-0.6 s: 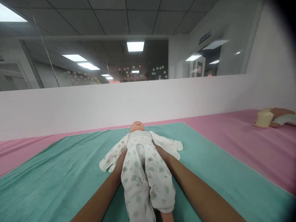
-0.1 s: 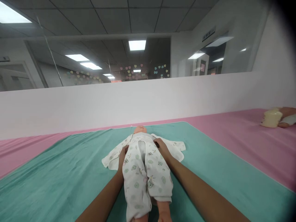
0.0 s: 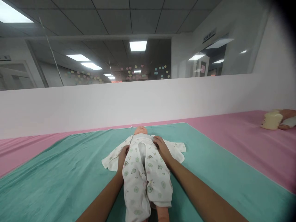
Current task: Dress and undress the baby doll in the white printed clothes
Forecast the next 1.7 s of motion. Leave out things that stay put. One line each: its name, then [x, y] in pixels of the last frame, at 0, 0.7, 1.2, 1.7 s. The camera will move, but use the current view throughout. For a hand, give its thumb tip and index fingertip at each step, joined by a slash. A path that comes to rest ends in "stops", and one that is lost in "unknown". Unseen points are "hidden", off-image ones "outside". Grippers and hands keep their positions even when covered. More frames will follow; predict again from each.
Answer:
left hand: [132, 152]/[133, 146] [131, 140]/[132, 144] [134, 138]/[134, 138] [133, 137]/[133, 141]
right hand: [156, 147]/[153, 143] [154, 141]/[152, 142] [150, 138]/[151, 142] [151, 137]/[153, 143]

